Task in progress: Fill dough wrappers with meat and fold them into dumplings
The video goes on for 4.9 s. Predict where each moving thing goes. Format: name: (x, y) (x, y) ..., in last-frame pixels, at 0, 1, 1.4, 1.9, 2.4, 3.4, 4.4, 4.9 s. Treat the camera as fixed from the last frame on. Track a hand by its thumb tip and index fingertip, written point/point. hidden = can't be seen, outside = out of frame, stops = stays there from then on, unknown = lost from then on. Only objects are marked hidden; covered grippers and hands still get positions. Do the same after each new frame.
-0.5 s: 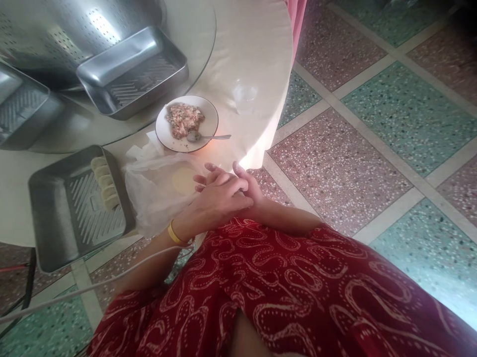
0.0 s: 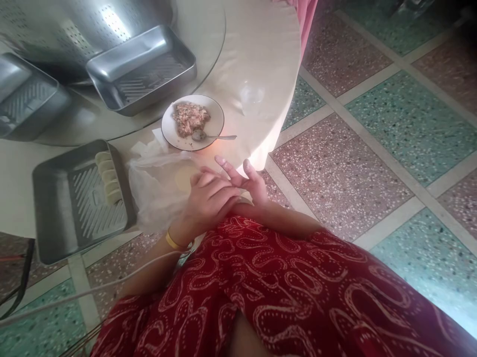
folded dumpling: hidden (242, 193) (243, 192) (245, 194) (240, 191) (153, 225) (128, 204) (122, 209)
left hand: (239, 196)/(240, 193) (230, 192)/(232, 193) (234, 192)/(234, 193) (239, 192)/(239, 193) (229, 193)/(227, 195) (143, 231)/(142, 218) (123, 209)/(130, 205) (111, 217)/(106, 214)

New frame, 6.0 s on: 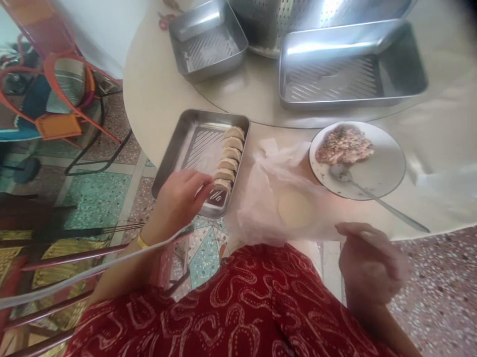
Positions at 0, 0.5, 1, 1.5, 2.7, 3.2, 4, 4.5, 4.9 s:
round dough wrapper: (296, 209) (296, 209) (296, 209) (296, 209) (301, 199) (297, 187) (452, 237) (328, 240) (337, 248)
left hand: (217, 188)/(213, 186) (302, 234)/(298, 225) (302, 223)/(297, 216) (300, 218)/(293, 214) (300, 212)/(294, 213) (288, 219)/(296, 210) (378, 239)/(369, 232) (306, 190)/(393, 198) (334, 212)/(384, 231)
right hand: (375, 266)/(369, 238) (325, 240)/(322, 236) (314, 236)/(308, 227) (311, 236)/(306, 227) (303, 210)/(298, 208) (299, 174)/(299, 176) unknown

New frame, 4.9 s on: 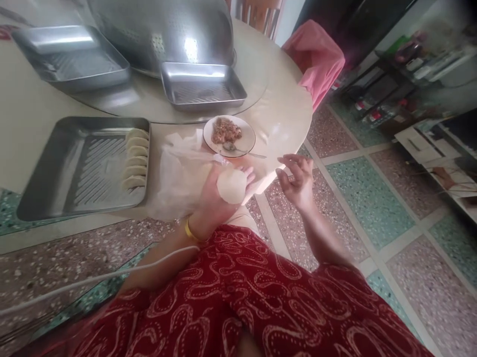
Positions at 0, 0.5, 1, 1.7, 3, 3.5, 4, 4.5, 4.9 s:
round dough wrapper: (232, 185) (228, 185) (219, 182) (217, 184) (221, 179) (223, 174) (223, 178) stops
metal spoon: (242, 152) (242, 152) (240, 126) (238, 127) (244, 146) (245, 156) (242, 161) (246, 151) (240, 135)
left hand: (218, 161)/(245, 163) (216, 166)/(236, 167) (220, 170)/(227, 164) (210, 169)/(224, 165) (215, 165)/(229, 164) (209, 159)/(230, 155) (212, 160)/(232, 158) (213, 162)/(233, 161) (211, 164)/(233, 162)
right hand: (278, 170)/(276, 160) (257, 157)/(255, 149) (243, 128)/(237, 131) (246, 134)/(241, 137) (259, 147)/(251, 151) (264, 163)/(256, 165) (266, 178)/(260, 171) (265, 164)/(259, 159) (243, 139)/(237, 140)

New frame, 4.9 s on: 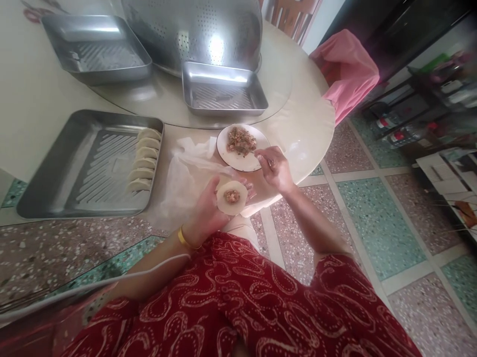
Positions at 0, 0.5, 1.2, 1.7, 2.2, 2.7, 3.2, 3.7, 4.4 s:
metal spoon: (257, 154) (255, 154) (263, 157) (266, 163) (264, 187) (266, 197) (269, 194) (268, 198) (279, 187)
left hand: (220, 177)/(244, 178) (220, 178)/(242, 179) (221, 181)/(245, 184) (226, 178)/(246, 181) (221, 171)/(247, 173) stops
right hand: (259, 156)/(252, 155) (256, 157)/(249, 157) (269, 159)/(263, 161) (281, 156)/(272, 162) (286, 195)/(280, 191) (291, 220)/(287, 213) (302, 220)/(297, 215) (298, 220)/(292, 214) (310, 199)/(302, 194)

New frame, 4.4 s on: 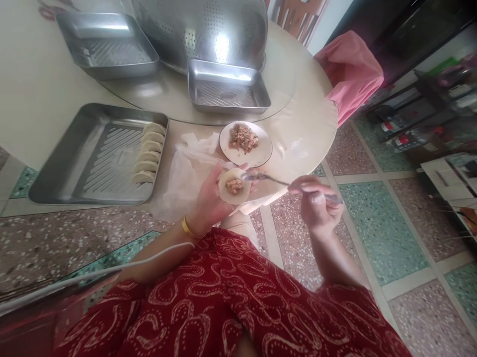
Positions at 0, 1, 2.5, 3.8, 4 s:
round dough wrapper: (235, 185) (260, 215) (254, 195) (256, 186) (254, 186)
metal spoon: (279, 181) (254, 155) stops
left hand: (227, 165)/(248, 164) (257, 186)/(277, 188) (238, 171)/(267, 178) (236, 165)/(264, 164) (239, 169)/(267, 167)
right hand: (309, 192)/(301, 187) (271, 200)/(265, 202) (287, 190)/(267, 174) (253, 236)/(246, 212) (260, 222)/(245, 196)

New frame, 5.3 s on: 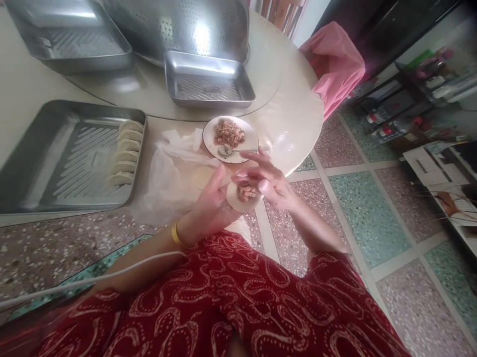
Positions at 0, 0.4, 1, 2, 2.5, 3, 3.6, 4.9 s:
round dough wrapper: (244, 193) (239, 194) (229, 178) (234, 176) (235, 175) (243, 188) (241, 185) (239, 191)
left hand: (223, 167)/(262, 174) (224, 167)/(257, 168) (206, 159)/(244, 156) (201, 154)/(243, 151) (206, 153)/(247, 153) (228, 165)/(257, 164) (231, 163)/(264, 164) (257, 199)/(253, 203)
right hand: (263, 185)/(235, 179) (250, 203)/(226, 188) (224, 230)/(216, 195) (253, 213)/(226, 207) (242, 230)/(230, 213) (256, 203)/(258, 197) (251, 205)/(253, 202) (234, 210)/(234, 214)

